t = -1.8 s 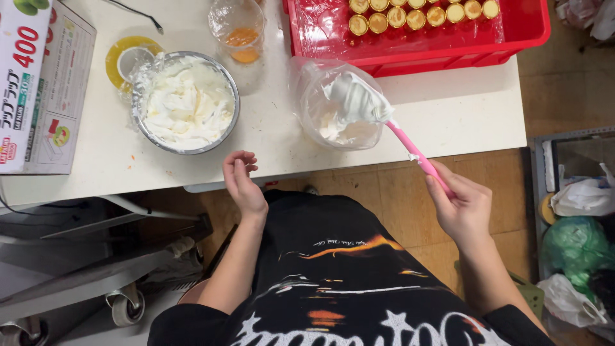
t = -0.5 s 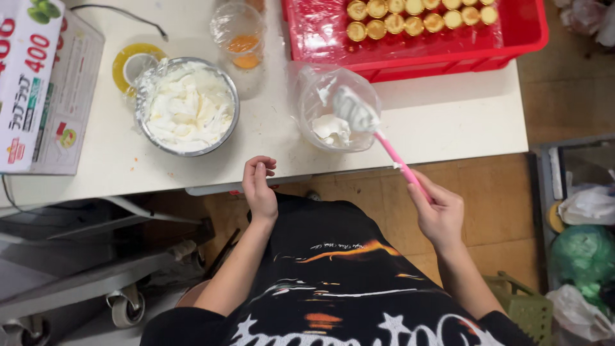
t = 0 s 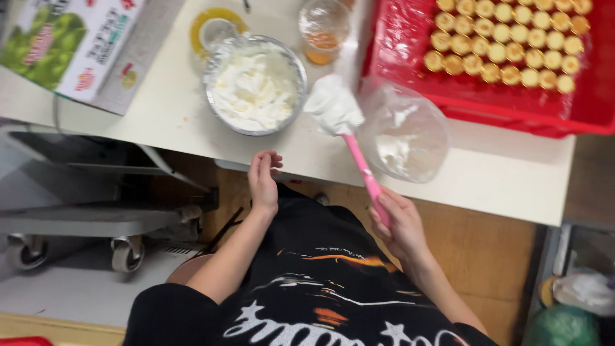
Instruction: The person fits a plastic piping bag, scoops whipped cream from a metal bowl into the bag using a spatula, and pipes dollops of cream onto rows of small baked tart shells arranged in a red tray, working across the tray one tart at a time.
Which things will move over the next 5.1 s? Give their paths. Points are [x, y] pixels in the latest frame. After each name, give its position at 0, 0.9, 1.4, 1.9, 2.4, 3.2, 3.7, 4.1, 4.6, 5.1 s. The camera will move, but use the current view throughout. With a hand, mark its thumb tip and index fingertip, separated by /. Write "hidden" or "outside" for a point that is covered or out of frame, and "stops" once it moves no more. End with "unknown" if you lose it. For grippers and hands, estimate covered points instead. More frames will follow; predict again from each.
pink spatula: [354, 147] [273, 126] [325, 124] [570, 218] [438, 183] [447, 182] [452, 178] [294, 119] [288, 92] [297, 101]
left hand: [265, 155]/[274, 154] [203, 117]/[219, 114] [183, 109]/[193, 104] [251, 120]/[257, 109] [287, 159]/[293, 149] [286, 167]/[291, 157] [280, 166]/[286, 156] [228, 155]/[236, 150] [190, 124]/[202, 120] [199, 105]/[211, 104]
right hand: [383, 195]/[370, 185] [305, 142]/[300, 146] [359, 170]/[351, 164] [535, 281]/[540, 267] [438, 233]/[449, 220] [454, 234]/[466, 219] [449, 235]/[458, 216] [319, 170]/[315, 150] [314, 130]/[309, 111] [322, 123]/[312, 114]

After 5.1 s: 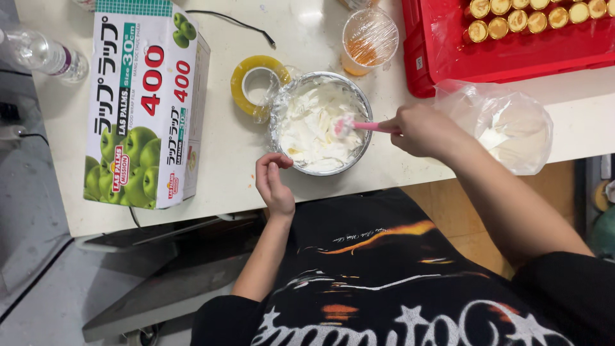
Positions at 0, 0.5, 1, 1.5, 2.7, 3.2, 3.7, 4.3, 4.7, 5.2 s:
pink spatula: [367, 126] [356, 129] [352, 133] [427, 142] stops
clear plastic piping bag: [500, 125] [500, 125] [500, 125] [500, 125] [515, 124] outside outside outside outside outside
left hand: [272, 164]/[280, 157] [269, 162]/[277, 155] [281, 161]/[289, 155] [403, 150]/[412, 143] [455, 136]/[456, 140] outside outside outside outside outside
right hand: [396, 138]/[379, 130] [388, 149]/[376, 136] [373, 154]/[366, 138] [571, 132]/[558, 128] [572, 82]/[570, 86] outside outside outside outside outside

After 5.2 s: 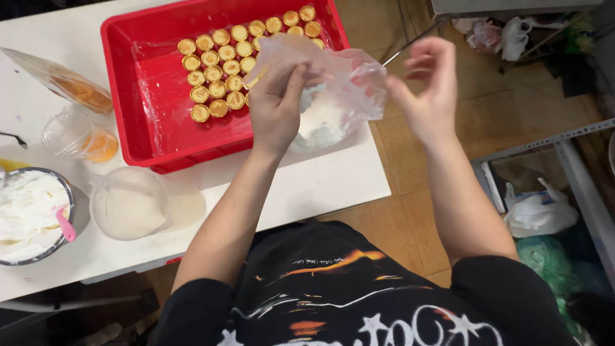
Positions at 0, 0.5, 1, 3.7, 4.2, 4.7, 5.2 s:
clear plastic piping bag: [325, 96] [308, 88] [304, 89] [414, 103] [411, 97] [411, 91] [372, 71]
left hand: [305, 68]/[314, 64] [261, 56]/[271, 55] [266, 58]/[276, 61] [393, 114]/[378, 103] [380, 96]/[363, 105] [403, 77]/[400, 76] [357, 49]/[358, 47]
right hand: [376, 88]/[397, 57] [374, 84]/[372, 80] [347, 98]/[352, 86] unknown

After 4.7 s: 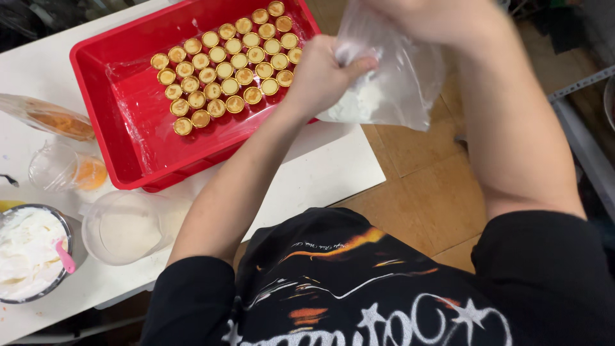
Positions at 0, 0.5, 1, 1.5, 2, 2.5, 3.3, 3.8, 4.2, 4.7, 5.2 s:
clear plastic piping bag: [384, 75] [343, 60] [332, 47] [268, 57] [190, 97] [167, 110] [215, 94] [205, 70] [219, 66] [289, 102] [287, 111]
left hand: [373, 62]/[371, 60] [322, 40]/[323, 37] [298, 11]/[302, 11] [256, 43]/[251, 25] [198, 65]/[189, 21] [159, 144]/[172, 101] [183, 128]/[189, 81] [240, 101]/[224, 60] outside [286, 49]/[283, 59] [289, 72]/[290, 84]
right hand: outside/[378, 15] [382, 60]/[381, 42] [393, 37]/outside [323, 20]/[281, 26] [173, 85]/[167, 41] [160, 36]/[165, 80] outside/[246, 43] [169, 33]/[159, 26] outside outside/[289, 9] [271, 26]/[253, 29]

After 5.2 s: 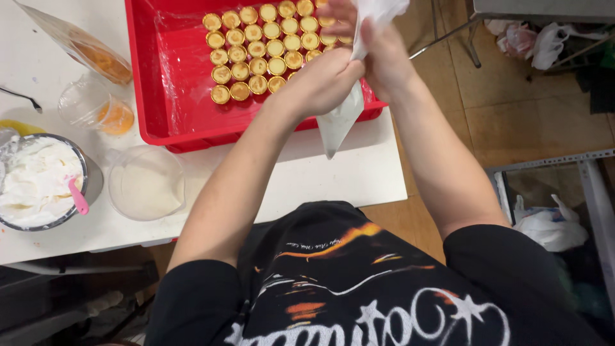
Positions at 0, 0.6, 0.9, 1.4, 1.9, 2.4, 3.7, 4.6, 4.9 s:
clear plastic piping bag: [344, 108] [371, 104] [369, 113] [366, 100] [369, 118] [396, 133] [339, 166] [374, 130] [380, 109]
translucent plastic measuring jug: [146, 183] [146, 183] [146, 183] [146, 183] [146, 183] [143, 185] [7, 51] outside outside
red tray of tart shells: [255, 58] [255, 58] [255, 58] [255, 58] [255, 58] [255, 58] [255, 58] [270, 60] [273, 84]
left hand: [358, 69]/[352, 80] [355, 84]/[381, 105] [362, 82]/[385, 119] [348, 118]/[355, 71] [349, 130]/[351, 107] [209, 181]/[169, 173] outside [275, 137]/[260, 126] [276, 156]/[261, 151]
right hand: [358, 18]/[337, 16] [425, 21]/[384, 22] [402, 48]/[373, 84] [393, 65]/[358, 61] [401, 91]/[374, 83] [431, 113]/[410, 112] [381, 158]/[354, 156] [433, 113]/[394, 117] [440, 79]/[408, 106]

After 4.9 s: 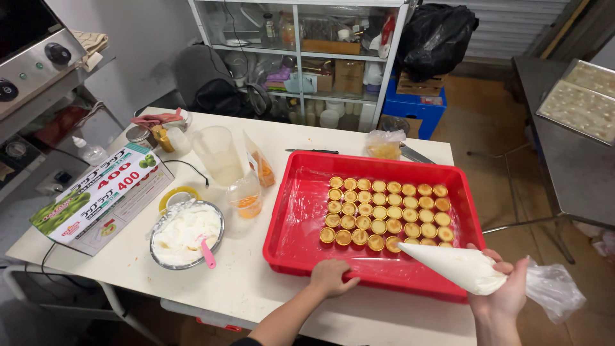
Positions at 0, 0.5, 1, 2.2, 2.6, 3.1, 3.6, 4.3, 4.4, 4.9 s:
clear plastic piping bag: [469, 269] [425, 271] [394, 261] [376, 217] [373, 217] [372, 217] stops
red tray of tart shells: [377, 221] [372, 246] [370, 244] [367, 239] stops
left hand: [364, 278]/[352, 269] [345, 315]/[341, 310] [321, 312]/[322, 311] [342, 218]/[355, 226] stops
right hand: [530, 261]/[499, 275] [469, 256]/[446, 258] [442, 248]/[419, 256] [409, 199]/[396, 213] [405, 198]/[394, 213] [403, 198]/[392, 213] stops

